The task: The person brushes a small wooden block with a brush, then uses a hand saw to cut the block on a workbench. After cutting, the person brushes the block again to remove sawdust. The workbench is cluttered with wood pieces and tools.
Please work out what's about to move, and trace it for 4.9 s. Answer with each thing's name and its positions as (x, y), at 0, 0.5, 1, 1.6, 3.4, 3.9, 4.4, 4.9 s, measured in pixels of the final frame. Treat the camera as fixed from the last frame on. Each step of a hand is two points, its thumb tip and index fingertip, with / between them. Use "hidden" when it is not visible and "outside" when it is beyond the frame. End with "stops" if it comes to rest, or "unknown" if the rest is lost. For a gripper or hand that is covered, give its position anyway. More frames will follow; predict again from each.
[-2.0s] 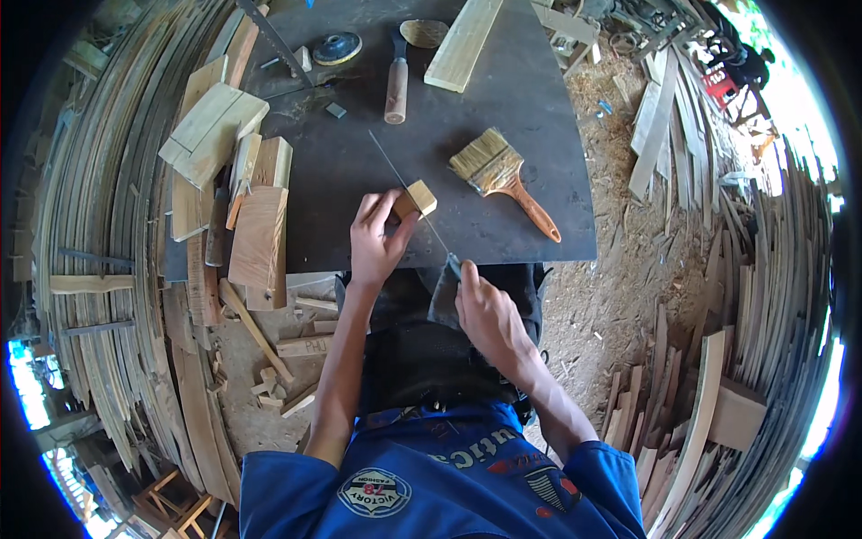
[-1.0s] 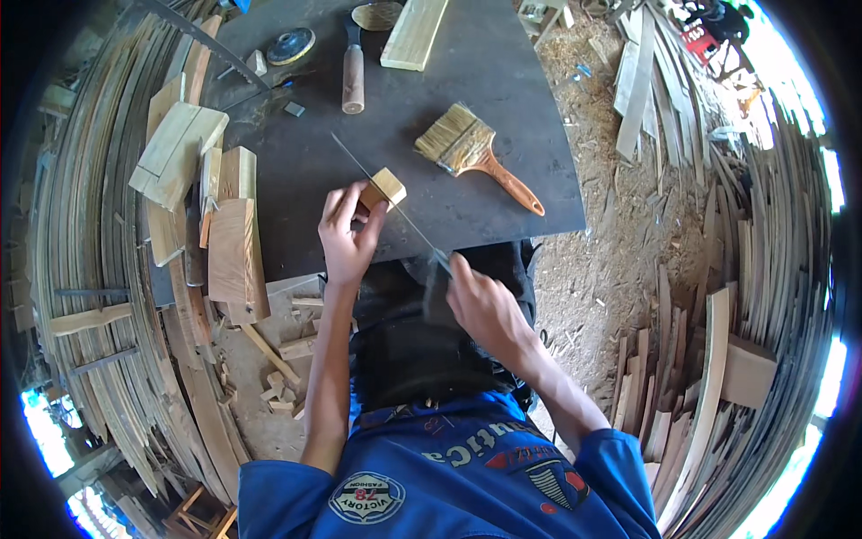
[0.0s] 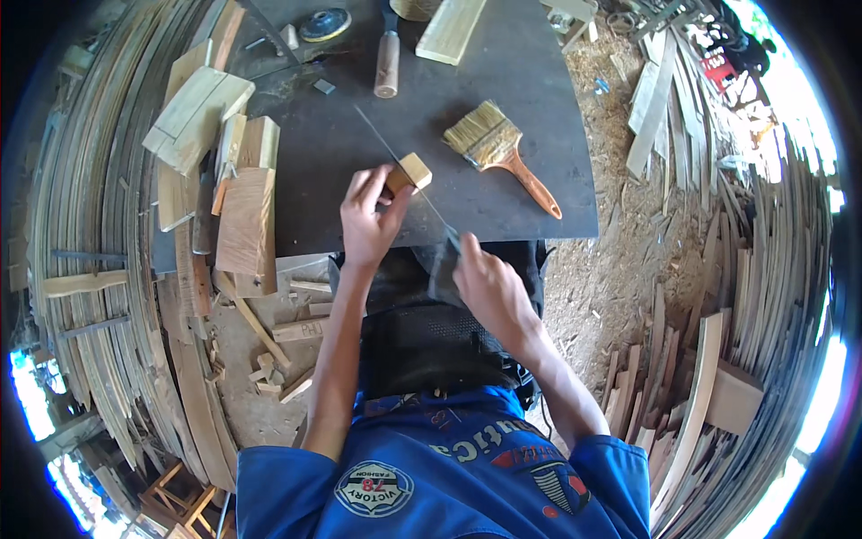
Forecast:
thin-bladed hand saw: (426, 197) (442, 206) (465, 228) (443, 209) (439, 212) (410, 184) (417, 180) (434, 208)
left hand: (406, 187)/(395, 164) (413, 186)/(400, 164) (413, 188)/(399, 163) (414, 187)/(398, 162) (394, 169)/(386, 178) stops
right hand: (466, 273)/(474, 252) (481, 278)/(489, 257) (510, 308)/(514, 285) (490, 288)/(495, 266) (475, 299)/(471, 244) (452, 263)/(442, 211) (462, 272)/(452, 217) (475, 300)/(464, 243)

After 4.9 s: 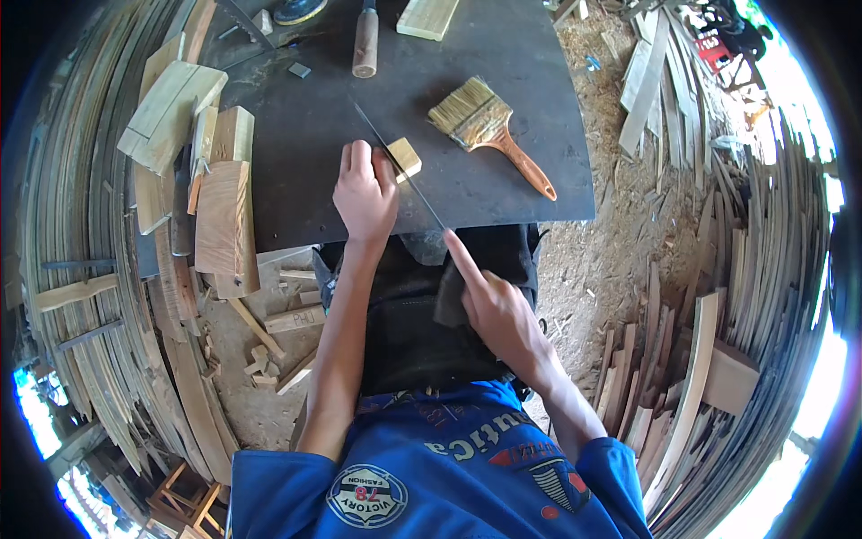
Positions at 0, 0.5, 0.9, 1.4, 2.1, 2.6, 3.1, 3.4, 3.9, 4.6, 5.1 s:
thin-bladed hand saw: (419, 193) (399, 168) (397, 170) (443, 204) (441, 216) (428, 201) (418, 190) (413, 177) (403, 165) (402, 158) (395, 154)
right hand: (466, 288)/(451, 229) (451, 261)/(437, 202) (452, 263)/(438, 203) (499, 306)/(489, 248) (494, 312)/(483, 253) (483, 306)/(470, 244) (467, 291)/(458, 229) (467, 281)/(451, 216) (455, 260)/(437, 196) (448, 249)/(436, 189) (442, 243)/(431, 183)

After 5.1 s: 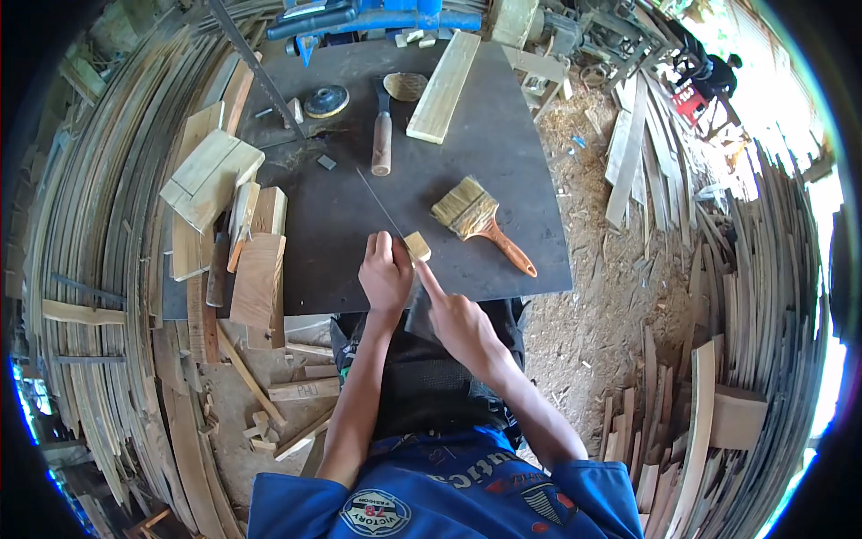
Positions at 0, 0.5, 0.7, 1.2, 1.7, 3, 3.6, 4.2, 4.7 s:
thin-bladed hand saw: (405, 243) (414, 261) (404, 239) (404, 238) (428, 271) (407, 238) (415, 239) (426, 261) (427, 261)
right hand: (442, 317)/(434, 267) (453, 337)/(442, 286) (442, 311)/(434, 261) (441, 311)/(433, 259) (464, 351)/(454, 297) (439, 304)/(430, 254) (458, 311)/(447, 266) (462, 333)/(456, 288) (462, 330)/(456, 287)

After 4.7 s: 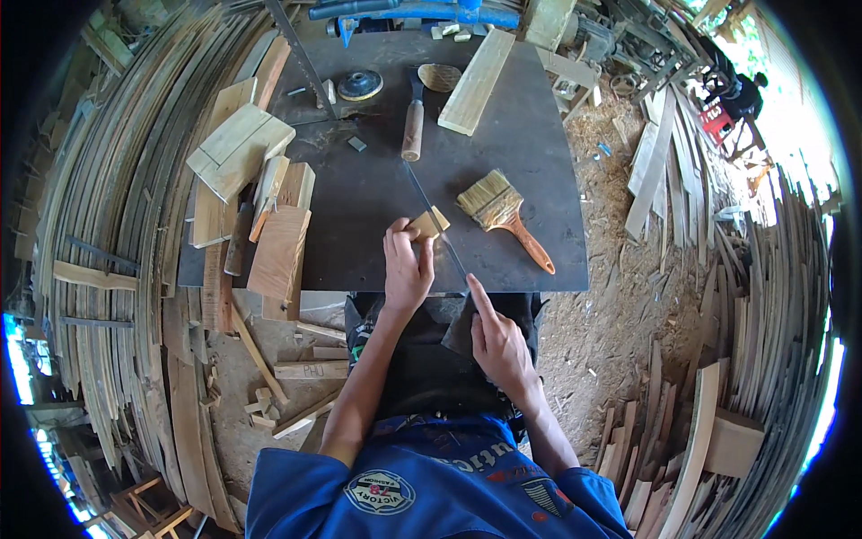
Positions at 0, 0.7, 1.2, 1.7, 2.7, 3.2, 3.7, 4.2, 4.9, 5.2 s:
thin-bladed hand saw: (450, 247) (450, 242) (444, 236) (440, 226) (439, 238) (457, 230) (454, 254) (460, 252) (445, 253) (445, 253)
left hand: (428, 239)/(416, 229) (432, 236)/(420, 223) (427, 227)/(419, 219) (423, 208)/(417, 212) (416, 200)/(408, 209) (417, 199)/(411, 211) (416, 198)/(409, 214) (416, 201)/(408, 210) (415, 204)/(407, 219) (416, 204)/(406, 219)
right hand: (478, 319)/(476, 275) (476, 309)/(475, 268) (470, 307)/(470, 264) (459, 296)/(461, 251) (462, 315)/(461, 265) (485, 320)/(481, 268) (482, 331)/(477, 277) (481, 332)/(480, 276) (472, 342)/(468, 284) (472, 336)/(469, 277)

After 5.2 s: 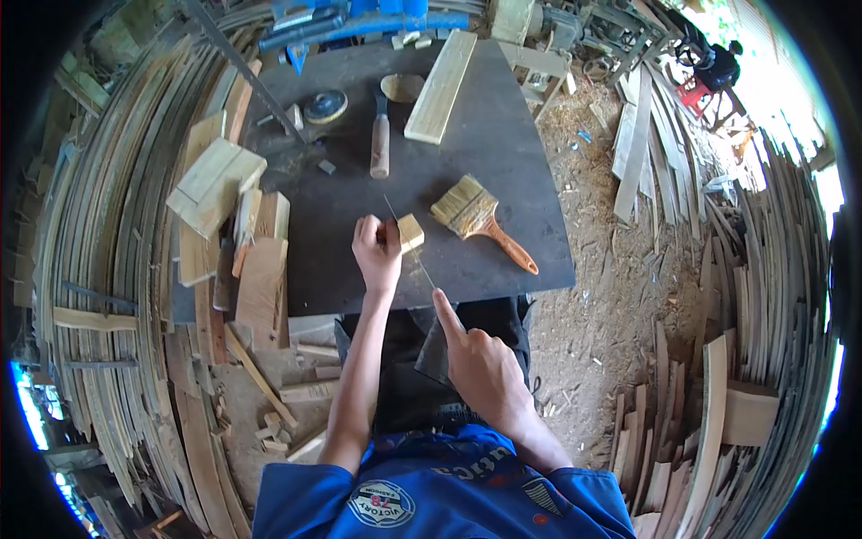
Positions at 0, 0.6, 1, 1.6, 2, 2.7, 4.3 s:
thin-bladed hand saw: (422, 267) (410, 238) (402, 223) (400, 225) (398, 224) (409, 246) (431, 278)
right hand: (459, 346)/(447, 289) (438, 325)/(432, 273) (435, 305)/(429, 254) (438, 300)/(430, 246) (429, 297)/(422, 245) (444, 319)/(435, 268) (474, 355)/(459, 301)

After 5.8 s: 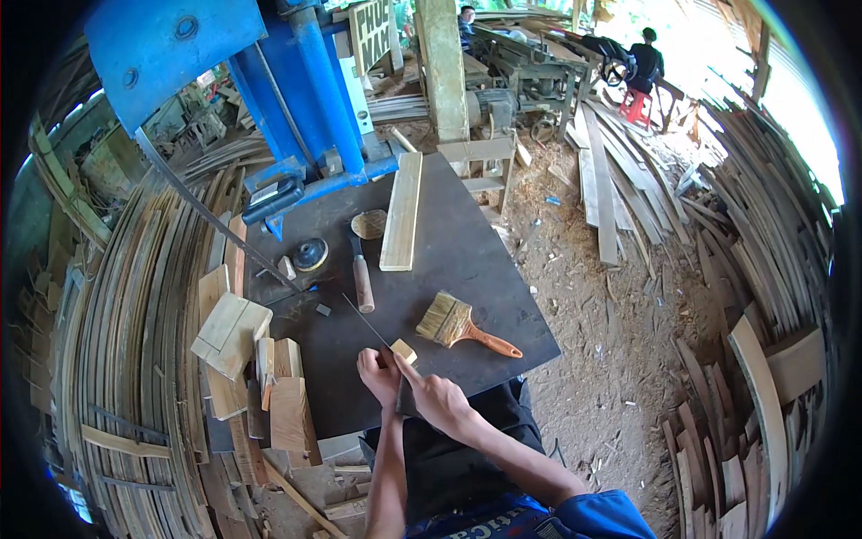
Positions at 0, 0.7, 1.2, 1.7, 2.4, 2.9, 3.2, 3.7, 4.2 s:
thin-bladed hand saw: (384, 342) (394, 351) (412, 370) (398, 356) (437, 391) (405, 362) (426, 382) (406, 364) (386, 345)
right hand: (422, 392)/(407, 353) (436, 404)/(419, 364) (461, 423)/(440, 382) (441, 410)/(423, 369) (484, 447)/(465, 405) (450, 419)/(432, 377) (480, 435)/(454, 393) (459, 415)/(435, 378) (433, 391)/(413, 354)

